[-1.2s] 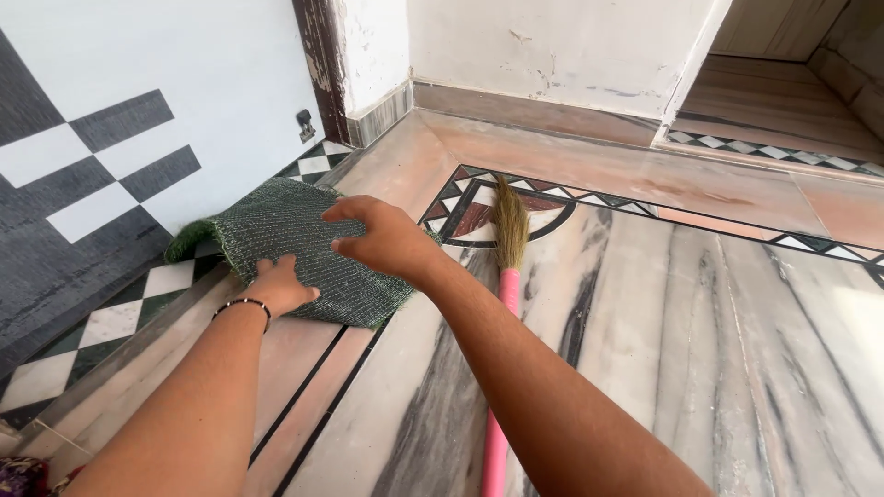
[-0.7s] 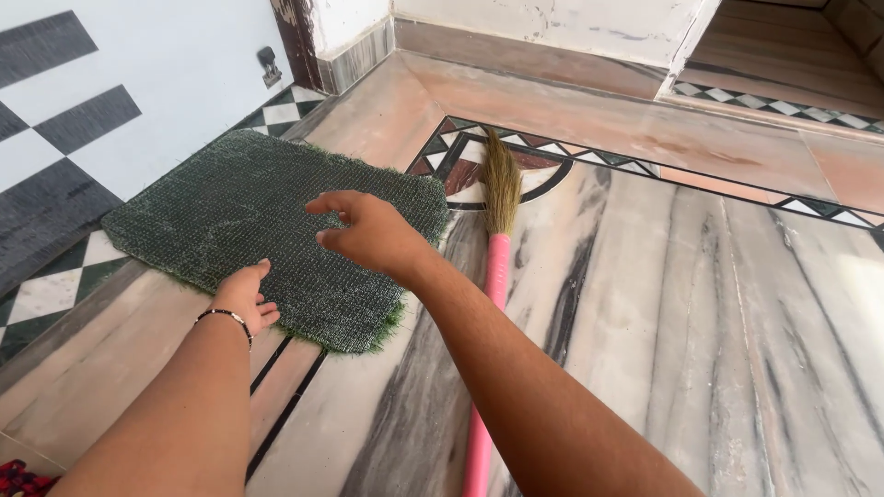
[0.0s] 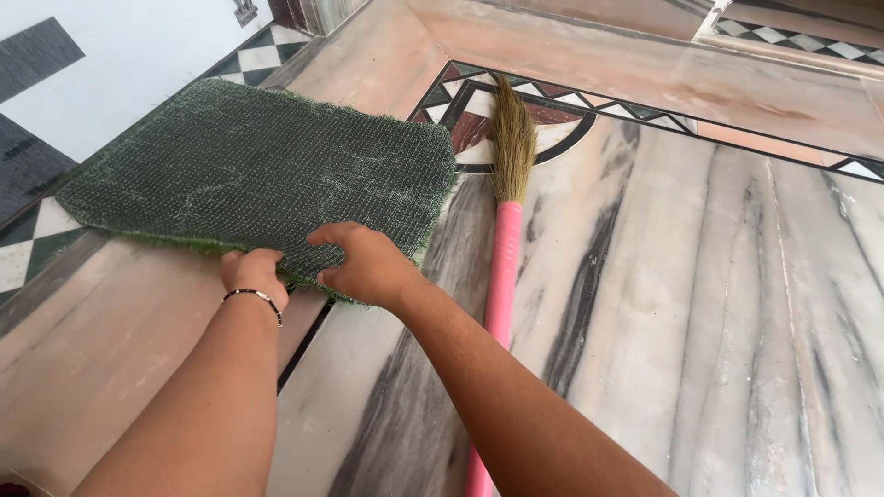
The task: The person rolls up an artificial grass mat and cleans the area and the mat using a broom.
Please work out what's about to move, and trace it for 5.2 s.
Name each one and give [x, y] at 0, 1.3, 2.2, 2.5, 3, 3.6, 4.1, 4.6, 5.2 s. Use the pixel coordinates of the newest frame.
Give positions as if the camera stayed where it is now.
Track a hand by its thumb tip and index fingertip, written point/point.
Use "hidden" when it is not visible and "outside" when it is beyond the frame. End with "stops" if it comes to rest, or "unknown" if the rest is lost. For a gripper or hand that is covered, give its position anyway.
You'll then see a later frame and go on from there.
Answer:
green artificial grass mat: [269, 179] [319, 231] [299, 232] [344, 240] [282, 219] [258, 222] [294, 222] [327, 231] [330, 217]
left hand: [278, 254]/[253, 248] [400, 243]/[443, 200] [355, 305]/[356, 298] [396, 324]/[400, 322] [330, 288]/[346, 245] [304, 301]/[302, 260] [364, 285]/[366, 281] [405, 312]/[413, 309] [400, 299]/[399, 297]
right hand: [321, 278]/[310, 239] [319, 277]/[307, 279] [359, 294]/[359, 229] [386, 272]/[376, 221] [392, 279]/[387, 262] [372, 289]/[356, 266] [375, 281]/[360, 270] [390, 285]/[372, 267] [389, 277]/[377, 260]

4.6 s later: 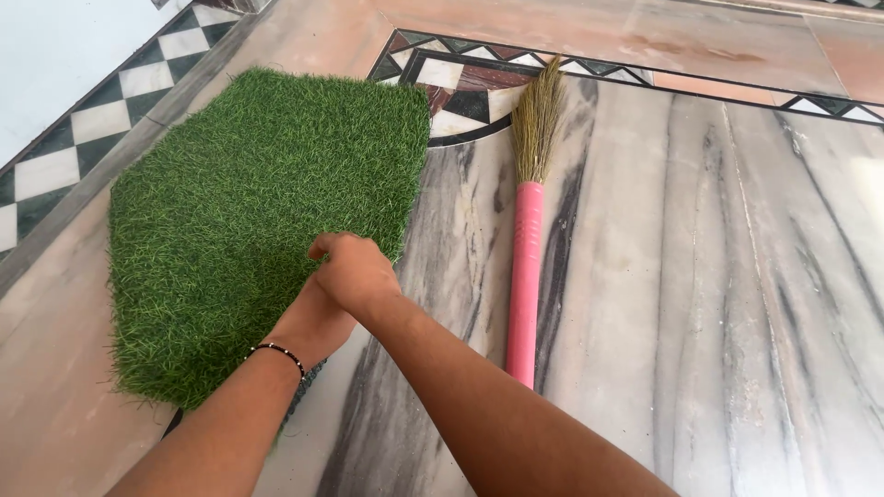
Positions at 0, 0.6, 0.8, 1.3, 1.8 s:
green artificial grass mat: [260, 221] [267, 206] [323, 200] [273, 212] [219, 227]
left hand: [356, 296]/[365, 292] [354, 283]/[353, 281] [408, 292]/[412, 285] [321, 302]/[305, 280] [303, 317]/[301, 295]
right hand: [335, 270]/[315, 253] [332, 261]/[318, 246] [356, 255]/[341, 238] [334, 261]/[321, 245] [319, 256]/[305, 250]

